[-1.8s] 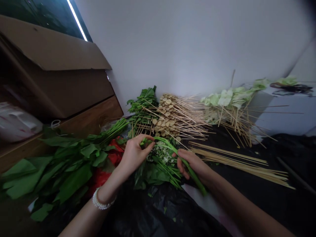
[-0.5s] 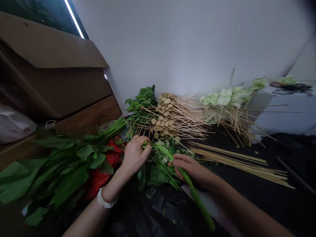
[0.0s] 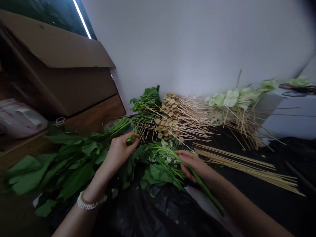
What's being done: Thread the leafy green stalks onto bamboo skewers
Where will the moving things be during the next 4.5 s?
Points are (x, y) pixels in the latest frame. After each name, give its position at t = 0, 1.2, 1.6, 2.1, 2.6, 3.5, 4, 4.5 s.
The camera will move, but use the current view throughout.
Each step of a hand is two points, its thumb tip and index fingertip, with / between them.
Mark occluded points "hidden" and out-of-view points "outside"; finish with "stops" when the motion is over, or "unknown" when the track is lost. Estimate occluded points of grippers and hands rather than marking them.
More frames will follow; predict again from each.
long thick green stalk: (192, 171) (190, 172) (189, 170) (190, 172) (190, 172) (194, 168) (197, 174) (197, 175)
bunch of plucked leaf stems: (129, 150) (138, 149) (144, 151) (155, 164) (141, 148) (137, 150) (139, 156) (141, 155)
left hand: (140, 140)/(140, 138) (139, 135)/(141, 137) (154, 142)/(155, 140) (161, 158)/(169, 155) (148, 138)/(149, 140) (146, 143)/(147, 142) (149, 143)/(155, 137) (150, 144)/(150, 146)
right hand: (178, 154)/(171, 154) (175, 161)/(169, 157) (176, 162)/(169, 157) (175, 162)/(169, 159) (173, 165)/(169, 160) (183, 151)/(179, 155) (180, 154)/(176, 161) (180, 156)/(177, 163)

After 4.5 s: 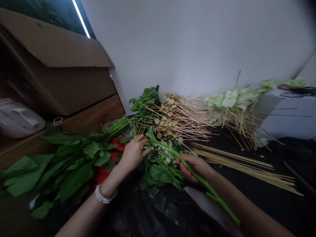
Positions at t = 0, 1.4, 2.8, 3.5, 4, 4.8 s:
long thick green stalk: (197, 175) (201, 183) (202, 197) (213, 181) (208, 180) (188, 177)
bunch of plucked leaf stems: (140, 155) (150, 164) (158, 171) (139, 154) (159, 171) (153, 173)
left hand: (149, 145)/(149, 146) (163, 154)/(165, 151) (170, 171)/(167, 168) (156, 143)/(156, 149) (188, 192)/(188, 160) (190, 184)/(188, 168)
right hand: (180, 156)/(177, 163) (177, 158)/(173, 165) (171, 166)/(175, 175) (190, 145)/(185, 152) (191, 144)/(186, 147) (186, 146)/(185, 149)

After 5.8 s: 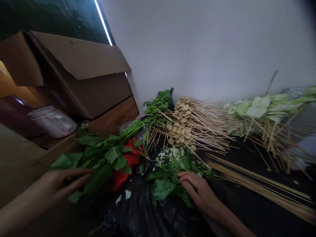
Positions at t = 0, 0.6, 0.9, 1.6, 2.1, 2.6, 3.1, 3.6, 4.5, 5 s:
leafy green stalk: hidden (121, 140) (110, 128) (181, 175) (181, 164) (184, 166) (185, 162) (186, 156) (185, 160) (189, 160)
right hand: (183, 182)/(179, 187) (181, 190)/(176, 187) (181, 190)/(176, 187) (195, 175)/(182, 169) (194, 176)/(186, 167) (196, 177)/(188, 172) (194, 172)/(193, 174) (196, 166)/(194, 171) (193, 169)/(193, 172) (195, 166)/(193, 171)

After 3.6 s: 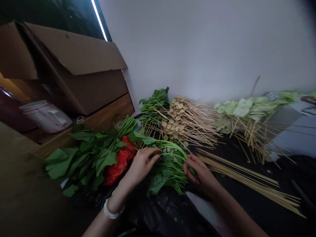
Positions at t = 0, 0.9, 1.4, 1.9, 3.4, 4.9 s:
leafy green stalk: (179, 150) (178, 153) (181, 154) (184, 162) (177, 160) (179, 165)
bunch of plucked leaf stems: hidden hidden hidden hidden (142, 155) (149, 162)
left hand: (157, 153)/(161, 153) (156, 151)/(157, 154) (163, 151)/(163, 147) (183, 165)/(178, 161) (156, 146)/(159, 143) (165, 156)/(170, 154)
right hand: (186, 158)/(185, 163) (185, 161)/(184, 164) (186, 158)/(185, 163) (185, 160)/(181, 162) (181, 166)/(179, 165) (180, 166)/(176, 168)

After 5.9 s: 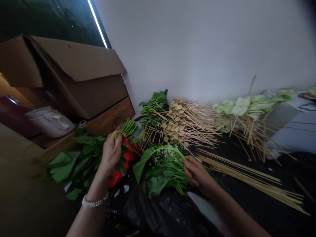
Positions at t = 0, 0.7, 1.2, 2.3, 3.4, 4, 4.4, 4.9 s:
leafy green stalk: (181, 155) (181, 156) (180, 156) (179, 162) (180, 166) (179, 166) (173, 166) (174, 161)
bunch of plucked leaf stems: (118, 146) (144, 161) (139, 169) (145, 165) (148, 164) (151, 164) (120, 153) (135, 159)
left hand: (121, 134)/(126, 138) (155, 150)/(155, 151) (155, 154)/(153, 161) (150, 153)/(151, 158) (165, 154)/(164, 154) (158, 153)/(159, 157) (118, 135)/(121, 137) (144, 149)/(146, 148)
right hand: (183, 160)/(180, 161) (182, 160)/(181, 163) (182, 161)/(180, 164) (181, 162)/(177, 167) (180, 167)/(177, 171) (178, 168)/(175, 172) (178, 172)/(172, 166) (181, 169)/(174, 160)

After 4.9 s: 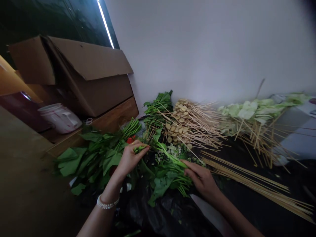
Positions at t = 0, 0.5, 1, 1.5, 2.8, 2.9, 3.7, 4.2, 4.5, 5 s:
leafy green stalk: (178, 162) (183, 158) (180, 163) (184, 158) (185, 171) (186, 170) (184, 173) (184, 168) (184, 163) (181, 166)
bunch of plucked leaf stems: (139, 158) (148, 159) (152, 159) (139, 149) (164, 168) (158, 160) (160, 161) (160, 163) (163, 170) (154, 165)
left hand: (149, 148)/(150, 147) (159, 151)/(160, 150) (154, 148)/(157, 148) (142, 138)/(143, 137) (175, 160)/(175, 162) (162, 147)/(163, 151) (166, 151)/(174, 146) (167, 157)/(171, 154) (175, 166)/(183, 160) (179, 164)/(180, 164)
right hand: (186, 171)/(178, 161) (187, 164)/(181, 164) (181, 169)/(179, 166) (187, 161)/(183, 163) (186, 165)/(179, 172) (187, 165)/(180, 171) (184, 170)/(178, 176) (184, 166)/(180, 172) (183, 168)/(183, 173) (182, 172)/(180, 174)

